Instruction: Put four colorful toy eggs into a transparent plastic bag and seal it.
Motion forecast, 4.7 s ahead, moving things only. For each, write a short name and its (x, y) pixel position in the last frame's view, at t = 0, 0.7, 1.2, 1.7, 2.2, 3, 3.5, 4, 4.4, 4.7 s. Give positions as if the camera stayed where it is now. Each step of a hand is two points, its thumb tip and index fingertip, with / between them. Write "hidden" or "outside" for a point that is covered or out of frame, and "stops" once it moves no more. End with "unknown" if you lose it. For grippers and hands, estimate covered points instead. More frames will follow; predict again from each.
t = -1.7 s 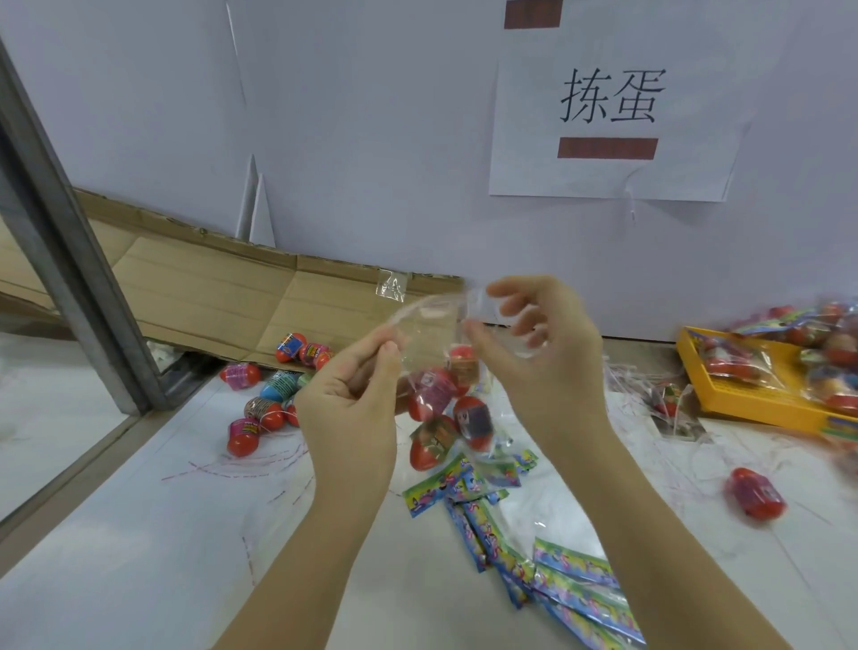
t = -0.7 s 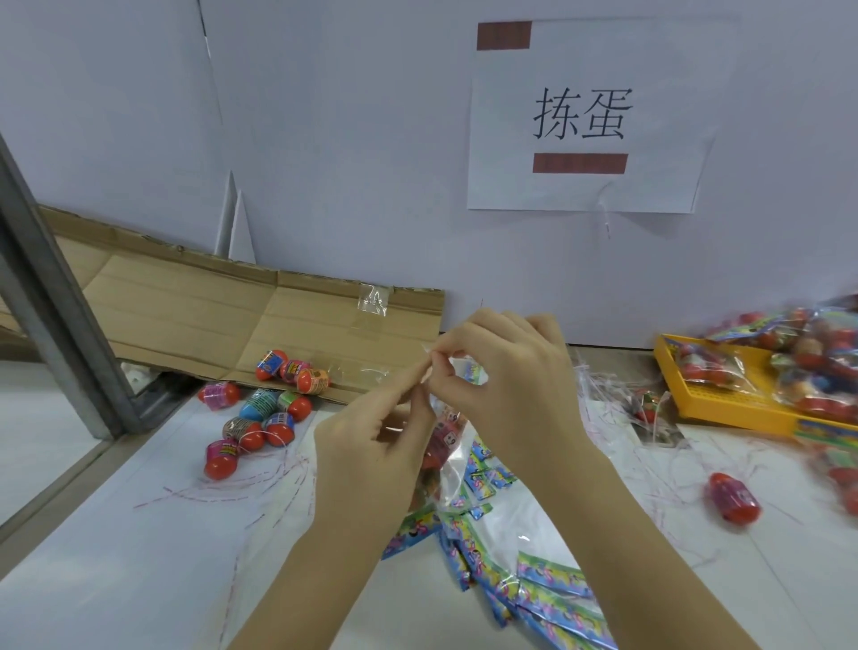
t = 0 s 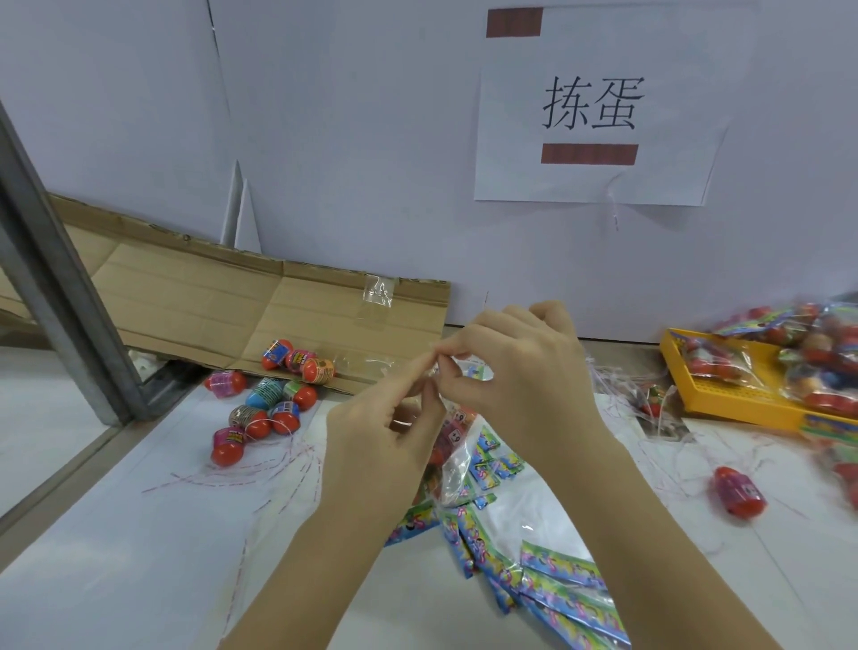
clear plastic bag filled with four toy eggs: (446, 449) (437, 446) (438, 453) (435, 448) (380, 424) (433, 422) (479, 448) (503, 480) (516, 481) (515, 483)
left hand: (434, 383)/(437, 335) (414, 372)/(427, 344) (432, 384)/(443, 344) (414, 373)/(429, 342) (340, 358)/(343, 330) (377, 355)/(372, 320) (439, 388)/(451, 375) (474, 419)/(476, 407) (480, 424)/(481, 411) (481, 433)/(477, 415)
right hand: (447, 347)/(444, 351) (505, 322)/(501, 329) (447, 356)/(455, 356) (514, 323)/(514, 329) (549, 405)/(544, 411) (428, 357)/(424, 370) (515, 397)/(516, 399) (541, 416)/(538, 409) (558, 423)/(549, 422) (557, 427)/(547, 421)

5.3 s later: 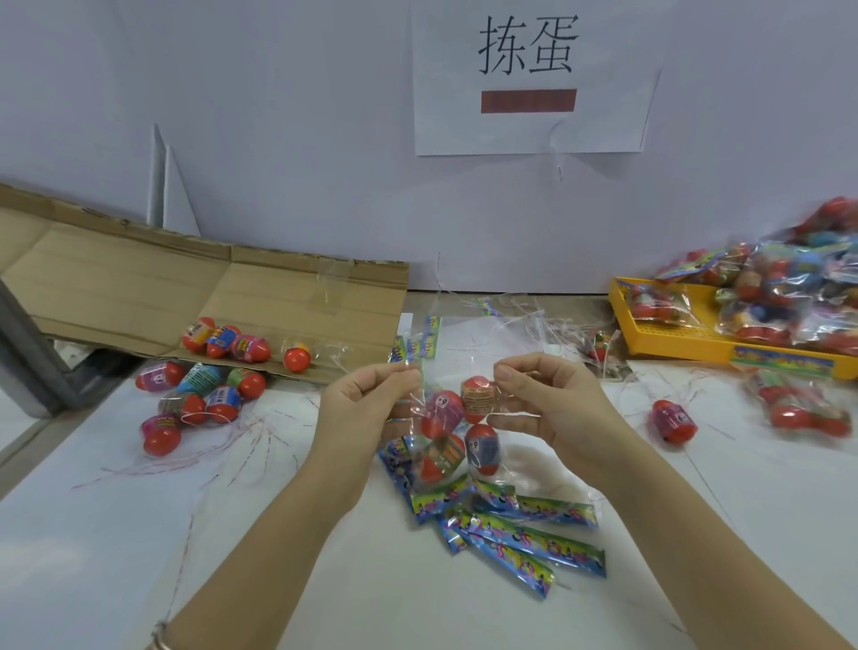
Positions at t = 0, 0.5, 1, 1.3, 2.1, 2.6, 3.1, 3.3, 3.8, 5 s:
clear plastic bag filled with four toy eggs: (460, 430) (465, 431) (476, 435) (483, 439) (493, 446) (488, 445) (461, 474) (461, 480) (468, 494) (454, 428)
left hand: (422, 377)/(423, 372) (425, 384)/(430, 369) (429, 395)/(440, 365) (427, 392)/(445, 378) (446, 416)/(426, 420) (430, 401)/(436, 402) (420, 433)/(428, 442) (413, 442)/(422, 447) (443, 462)/(413, 462) (425, 392)/(428, 374)
right hand: (496, 377)/(490, 376) (508, 382)/(500, 369) (524, 385)/(512, 371) (535, 384)/(524, 373) (544, 389)/(537, 394) (541, 392)/(535, 399) (508, 423)/(506, 435) (507, 425)/(505, 438) (499, 428)/(490, 437) (505, 399)/(504, 400)

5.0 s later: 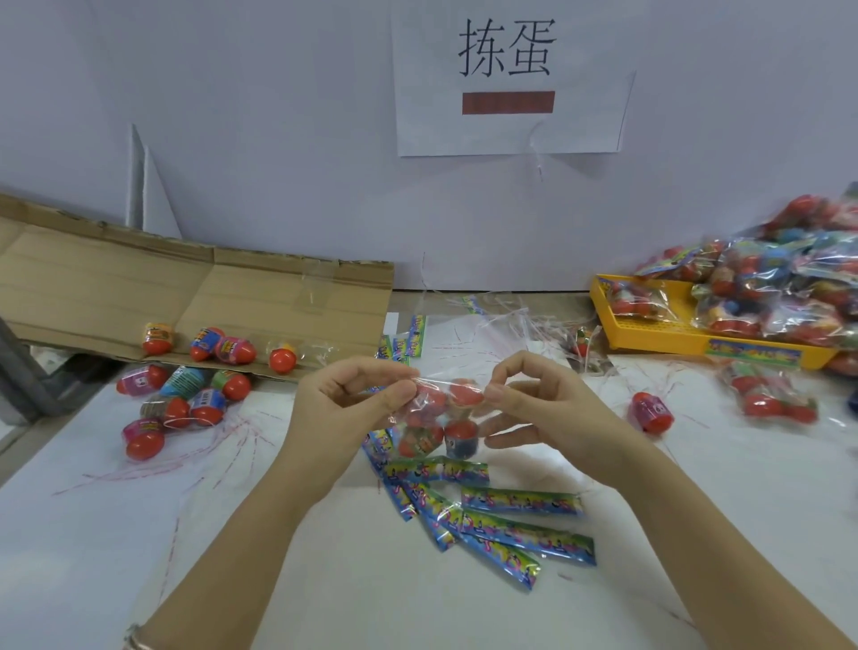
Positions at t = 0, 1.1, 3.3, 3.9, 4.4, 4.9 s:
clear plastic bag filled with four toy eggs: (440, 423) (429, 382) outside hidden hidden hidden
clear plastic bag with colorful header: hidden hidden hidden (447, 404) (453, 404) (504, 359)
left hand: (410, 389)/(413, 371) (382, 345)/(434, 389) (423, 411)/(421, 426) (421, 384)/(429, 367) (425, 352)/(433, 364) (419, 406)/(426, 386)
right hand: (488, 394)/(488, 395) (474, 388)/(462, 379) (482, 381)/(468, 364) (481, 400)/(485, 401) (474, 438)/(471, 415) (545, 345)/(549, 358)

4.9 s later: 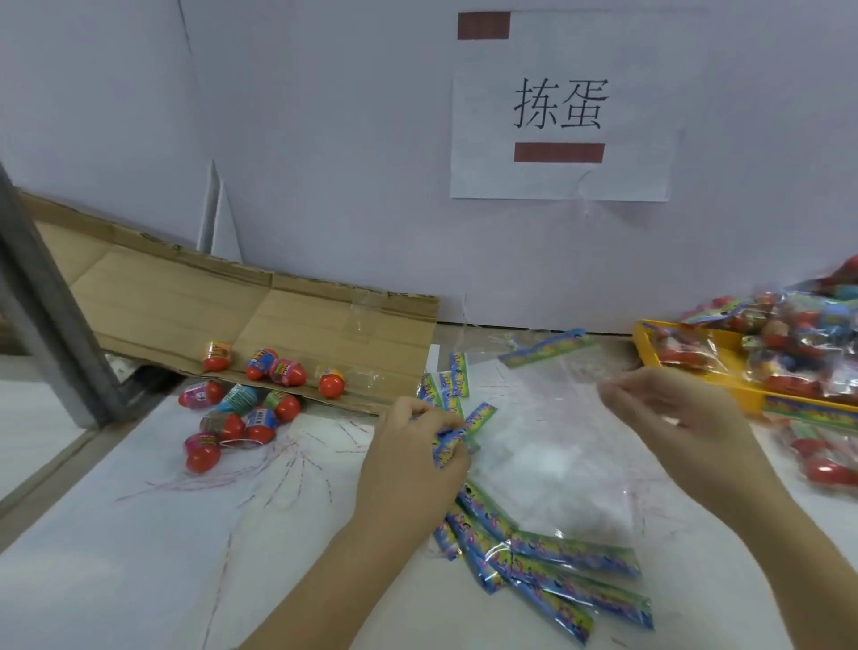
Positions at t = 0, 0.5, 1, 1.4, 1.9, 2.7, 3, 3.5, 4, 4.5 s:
clear plastic bag with colorful header: (556, 402) (582, 372) (435, 541) (450, 466) (454, 460) (465, 431) (452, 414) (375, 394) (418, 395) (435, 400)
red toy egg with blue wrapper: hidden hidden hidden hidden hidden (211, 315) (211, 315) (438, 367) (479, 300) (452, 328)
left hand: (465, 442)/(472, 422) (432, 375)/(531, 502) (479, 447)/(489, 456) (452, 426)/(454, 417) (447, 414)/(456, 416) (433, 378)/(420, 370) (462, 378)/(453, 361) (357, 357)/(345, 346) (414, 373)/(399, 349) (440, 383)/(434, 351)
right hand: (599, 391)/(604, 405) (590, 380)/(571, 373) (515, 583)/(477, 544) (649, 359)/(644, 347) (628, 312)/(608, 301) (496, 389)/(496, 388) (461, 377)/(434, 371) (426, 367)/(429, 345) (474, 292)/(469, 258) (455, 315)/(462, 311)

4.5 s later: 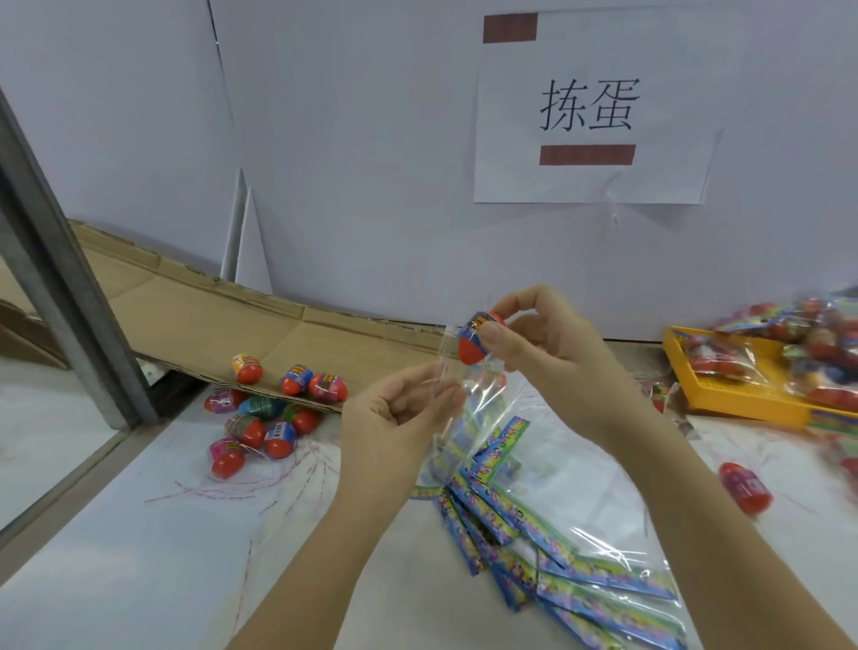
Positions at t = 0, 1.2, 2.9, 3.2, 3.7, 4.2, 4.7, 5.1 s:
clear plastic bag with colorful header: (459, 413) (465, 418) (425, 388) (428, 381) (455, 403) (442, 399) (425, 376) (439, 364)
red toy egg with blue wrapper: (476, 338) (470, 344) (411, 400) (413, 381) (426, 402) (431, 424) (424, 412) (423, 386)
left hand: (464, 395)/(458, 362) (483, 419)/(424, 329) (402, 367)/(360, 313) (426, 382)/(438, 382) (434, 385)/(450, 391) (434, 393)/(447, 391) (425, 369)/(436, 372) (444, 391)/(445, 381)
right hand: (480, 326)/(487, 321) (465, 343)/(472, 322) (428, 412)/(430, 385) (431, 400)/(431, 384) (608, 320)/(604, 311) (688, 377)/(674, 368) (435, 422)/(455, 369) (432, 404)/(444, 391)

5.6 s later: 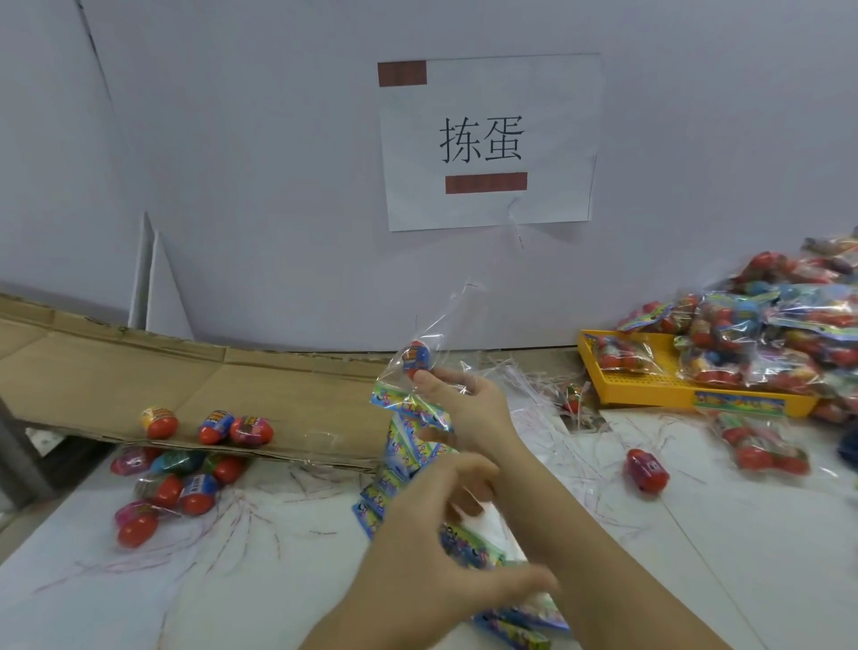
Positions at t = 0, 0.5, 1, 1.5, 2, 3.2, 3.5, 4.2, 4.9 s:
clear plastic bag with colorful header: (432, 359) (456, 343) (452, 342) (384, 378) (319, 406) (389, 416) (394, 417) (380, 404) (379, 402)
red toy egg with blue wrapper: (416, 359) (446, 337) (437, 339) (362, 386) (306, 424) (367, 445) (364, 448) (357, 432) (352, 435)
red toy egg with gold-brown wrapper: (420, 403) (420, 403) (420, 403) (420, 403) (420, 403) (408, 354) (389, 402) (394, 380) (388, 400)
left hand: (559, 577)/(509, 475) (457, 499)/(472, 503) (377, 487)/(421, 439) (359, 404)/(359, 381) (310, 397)/(317, 391) (415, 455)/(391, 391) (413, 453)/(402, 394) (396, 441)/(372, 380) (391, 434)/(391, 403)
right hand: (410, 375)/(420, 373) (442, 352)/(452, 351) (435, 353)/(449, 347) (373, 420)/(385, 405) (449, 357)/(441, 356) (407, 352)/(393, 330) (401, 363)/(374, 364) (365, 412)/(352, 377) (362, 383)/(369, 362)

